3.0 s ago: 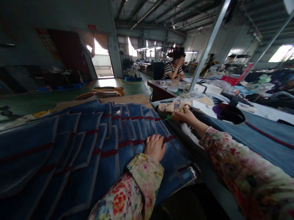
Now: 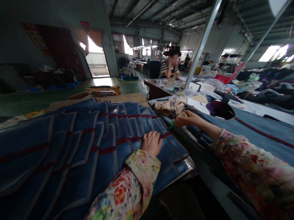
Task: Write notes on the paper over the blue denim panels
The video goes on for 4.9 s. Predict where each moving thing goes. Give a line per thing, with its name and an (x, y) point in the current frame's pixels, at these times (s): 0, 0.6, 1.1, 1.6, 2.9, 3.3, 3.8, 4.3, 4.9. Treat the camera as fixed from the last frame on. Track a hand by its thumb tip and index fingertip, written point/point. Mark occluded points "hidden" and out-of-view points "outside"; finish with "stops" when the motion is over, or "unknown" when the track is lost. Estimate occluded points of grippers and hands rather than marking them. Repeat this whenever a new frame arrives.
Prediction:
amber squeeze bottle with green nozzle: (179, 117) (184, 121) (188, 125) (195, 131) (195, 132) (200, 137) (189, 128) (186, 126) (184, 124)

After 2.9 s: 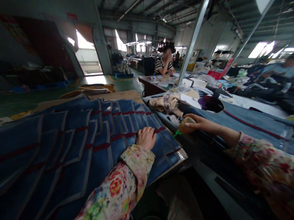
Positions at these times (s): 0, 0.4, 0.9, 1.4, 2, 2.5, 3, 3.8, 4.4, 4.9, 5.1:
amber squeeze bottle with green nozzle: (187, 125) (191, 130) (182, 122) (178, 121) (177, 118) (174, 117) (169, 111) (170, 112) (174, 117) (169, 113) (170, 115)
right hand: (186, 124)/(183, 118) (190, 128)/(185, 122) (181, 123)/(179, 115) (179, 121)/(177, 114) (176, 119)/(175, 112) (174, 117)/(174, 111) (167, 111)/(168, 106) (166, 109)/(168, 108) (171, 115)/(172, 112) (167, 112)/(169, 108) (168, 112)/(170, 109)

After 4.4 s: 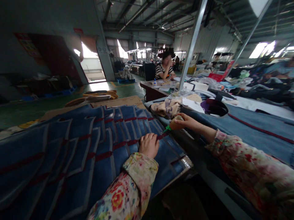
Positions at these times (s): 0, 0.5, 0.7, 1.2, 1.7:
amber squeeze bottle with green nozzle: (177, 122) (171, 118) (173, 120) (166, 115) (167, 116)
right hand: (174, 121)/(175, 117) (170, 117)/(171, 113) (171, 118)/(172, 114) (165, 113)/(167, 110) (165, 113)/(167, 110)

